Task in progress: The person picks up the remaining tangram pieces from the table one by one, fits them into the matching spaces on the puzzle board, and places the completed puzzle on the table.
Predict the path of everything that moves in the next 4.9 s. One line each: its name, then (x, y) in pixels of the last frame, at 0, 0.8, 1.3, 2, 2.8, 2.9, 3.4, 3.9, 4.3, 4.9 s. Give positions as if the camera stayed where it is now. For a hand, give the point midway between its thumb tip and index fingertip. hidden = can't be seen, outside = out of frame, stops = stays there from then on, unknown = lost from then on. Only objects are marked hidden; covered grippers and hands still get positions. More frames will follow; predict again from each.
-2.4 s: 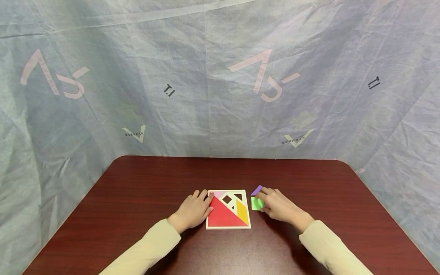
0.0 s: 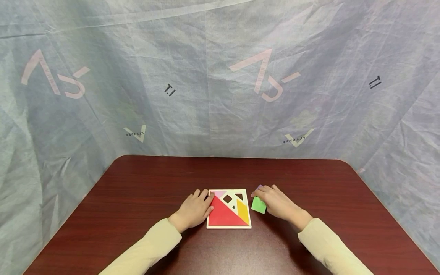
green square tangram piece: (259, 205) (256, 202) (250, 201) (241, 198) (231, 195) (231, 196) (227, 197) stops
right hand: (260, 198) (256, 196) (252, 195) (242, 193) (232, 191) (232, 190) (228, 191) (227, 192) (229, 194) (229, 200)

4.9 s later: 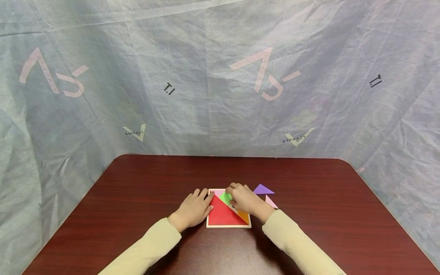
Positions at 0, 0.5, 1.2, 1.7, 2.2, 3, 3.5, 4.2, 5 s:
right hand: (229, 199) (229, 200) (230, 201) (233, 198) (243, 196) (258, 197) (266, 199) (270, 203) (271, 205)

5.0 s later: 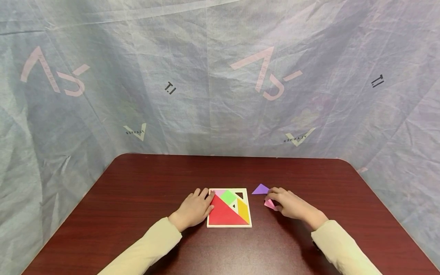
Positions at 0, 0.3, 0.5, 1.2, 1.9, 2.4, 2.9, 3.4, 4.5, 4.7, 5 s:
small pink triangle tangram piece: (269, 204) (270, 204) (270, 204) (270, 205) (273, 204) (274, 205) (273, 205) (272, 206) (263, 202) (260, 201) (255, 201)
right hand: (272, 205) (272, 207) (272, 207) (272, 207) (271, 205) (270, 205) (272, 203) (270, 203) (262, 200) (259, 199) (254, 199)

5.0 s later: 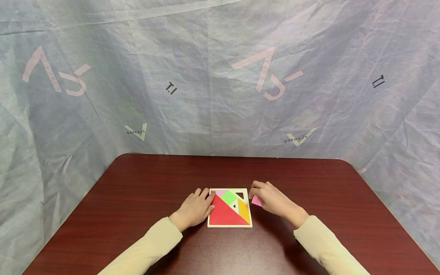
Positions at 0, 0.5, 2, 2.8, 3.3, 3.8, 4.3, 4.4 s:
small pink triangle tangram piece: (256, 201) (247, 203) (234, 206) stops
right hand: (255, 199) (246, 200) (235, 203) (235, 203) stops

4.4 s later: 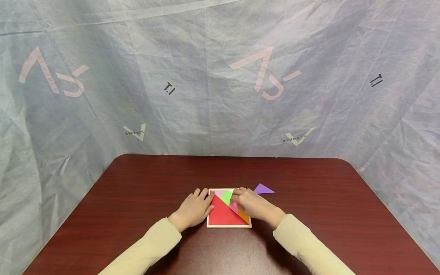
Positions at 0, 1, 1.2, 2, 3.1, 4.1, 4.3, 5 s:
right hand: (236, 206) (238, 204) (239, 203) (255, 195) (261, 192) stops

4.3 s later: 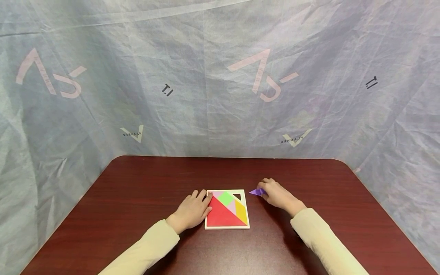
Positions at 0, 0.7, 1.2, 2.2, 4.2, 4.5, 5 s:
purple triangle tangram piece: (258, 192) (257, 190) (257, 189) (256, 188) (237, 189) (235, 189) (233, 191)
right hand: (261, 193) (260, 192) (259, 191) (263, 189) (245, 192) stops

